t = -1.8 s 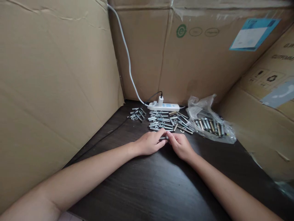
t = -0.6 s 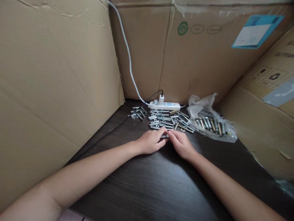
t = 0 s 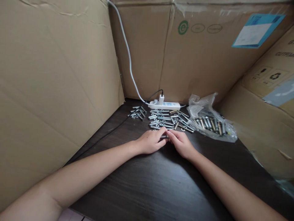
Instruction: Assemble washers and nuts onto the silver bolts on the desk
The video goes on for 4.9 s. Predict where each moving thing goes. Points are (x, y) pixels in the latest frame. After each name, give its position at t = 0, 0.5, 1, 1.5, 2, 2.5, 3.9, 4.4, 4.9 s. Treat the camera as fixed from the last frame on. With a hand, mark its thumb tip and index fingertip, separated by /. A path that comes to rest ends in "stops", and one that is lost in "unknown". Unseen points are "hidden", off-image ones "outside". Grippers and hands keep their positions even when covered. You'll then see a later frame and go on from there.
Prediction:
silver bolt with sleeve and nut: (164, 136) (164, 136) (164, 136) (164, 136) (163, 134) (163, 133) (166, 130) (218, 120) (212, 123)
left hand: (167, 141)/(166, 137) (167, 140)/(166, 136) (168, 140)/(166, 137) (167, 141)/(166, 137) (166, 137)/(167, 135) (166, 136)/(167, 135) (167, 136)/(169, 135) (165, 136)/(166, 139) (155, 128)/(158, 125)
right hand: (167, 133)/(169, 142) (167, 134)/(170, 141) (167, 134)/(169, 140) (167, 132)/(170, 142) (167, 133)/(169, 140) (168, 132)/(171, 140) (166, 131)/(167, 132) (215, 121)/(218, 122) (211, 122)/(216, 126)

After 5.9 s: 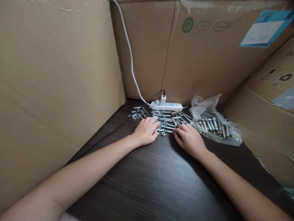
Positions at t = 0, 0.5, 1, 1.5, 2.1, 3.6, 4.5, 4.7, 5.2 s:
silver threaded bolt: (168, 131) (168, 129) (171, 133) (170, 135) (171, 133) (174, 132) stops
silver bolt sleeve: hidden (158, 127) (165, 131) (165, 133) (169, 132) (175, 133) hidden hidden hidden
left hand: (155, 130)/(157, 130) (158, 129)/(160, 127) (166, 133)/(166, 131) (167, 136)/(166, 133) (165, 132)/(165, 131) (157, 133)/(158, 133) (158, 132)/(162, 133) (156, 130)/(159, 135) (155, 132)/(161, 134)
right hand: (175, 134)/(174, 133) (177, 133)/(176, 132) (174, 137)/(173, 135) (170, 138)/(168, 136) (171, 137)/(170, 134) (172, 135)/(171, 136) stops

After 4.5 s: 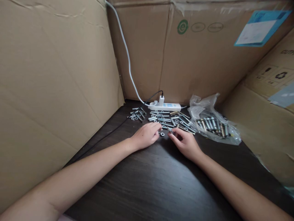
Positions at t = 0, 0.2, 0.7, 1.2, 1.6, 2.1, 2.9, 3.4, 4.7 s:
flat silver washer: hidden hidden hidden hidden hidden (164, 130) (165, 133) (165, 133) (170, 135)
left hand: (157, 133)/(161, 133) (155, 131)/(157, 135) (154, 133)/(159, 135) (158, 135)/(161, 133) (153, 134)/(158, 133) (157, 133)/(164, 133) (162, 135)/(165, 133) (163, 135)/(164, 134) (159, 134)/(159, 134)

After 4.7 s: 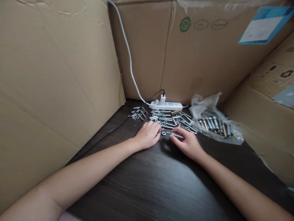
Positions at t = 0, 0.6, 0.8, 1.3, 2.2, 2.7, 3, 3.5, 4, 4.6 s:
silver hex nut: (164, 133) (164, 133) (164, 133) (164, 133) (164, 133) (164, 131) (170, 131) (171, 133) stops
left hand: (160, 133)/(160, 133) (165, 133)/(165, 135) (163, 133)/(166, 134) (166, 137)/(167, 135) (164, 137)/(164, 133) (164, 134)/(165, 132) (168, 136)/(169, 131) (168, 137)/(171, 134) (169, 139)/(169, 136) (169, 139)/(168, 134)

